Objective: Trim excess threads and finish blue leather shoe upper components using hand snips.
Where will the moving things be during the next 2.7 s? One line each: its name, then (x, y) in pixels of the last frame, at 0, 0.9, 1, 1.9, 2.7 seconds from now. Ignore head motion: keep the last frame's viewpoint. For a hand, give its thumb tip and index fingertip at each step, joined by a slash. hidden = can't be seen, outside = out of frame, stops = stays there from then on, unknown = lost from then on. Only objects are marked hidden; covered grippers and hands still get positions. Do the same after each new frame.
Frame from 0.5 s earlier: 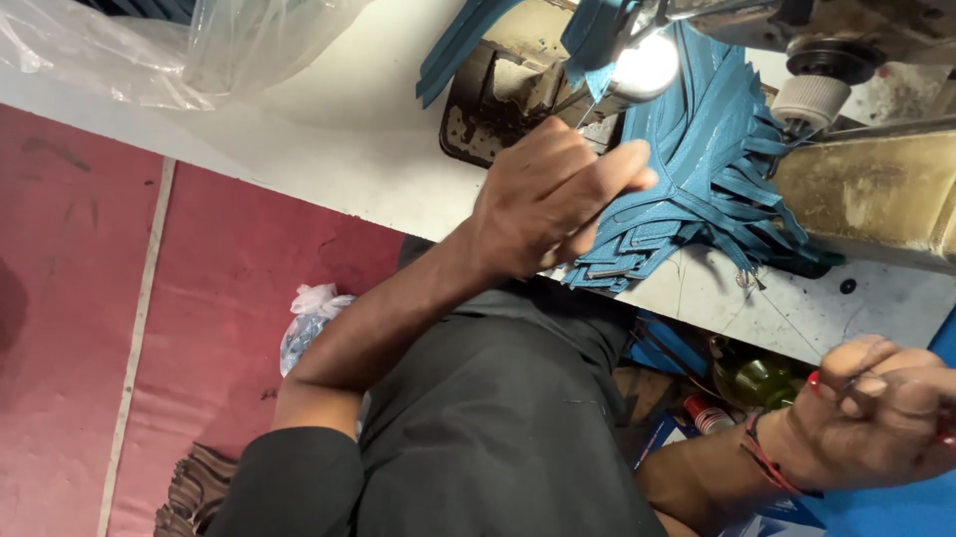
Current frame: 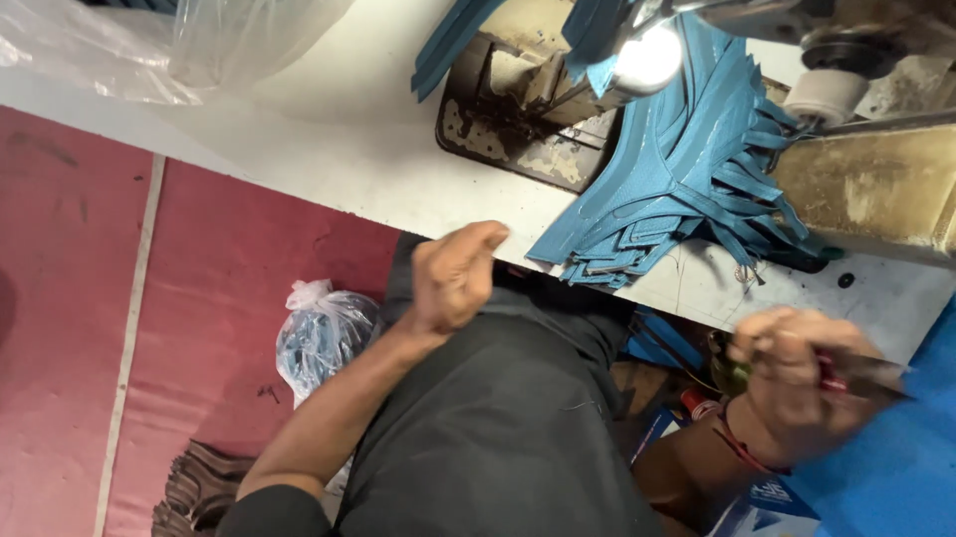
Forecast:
red-handled thread snips: (851, 380) (734, 269) (713, 272) (748, 288) (708, 286)
right hand: (789, 339)/(789, 345) (697, 228)/(696, 213) (683, 232)/(691, 213) (726, 240)/(736, 226) (684, 250)/(697, 236)

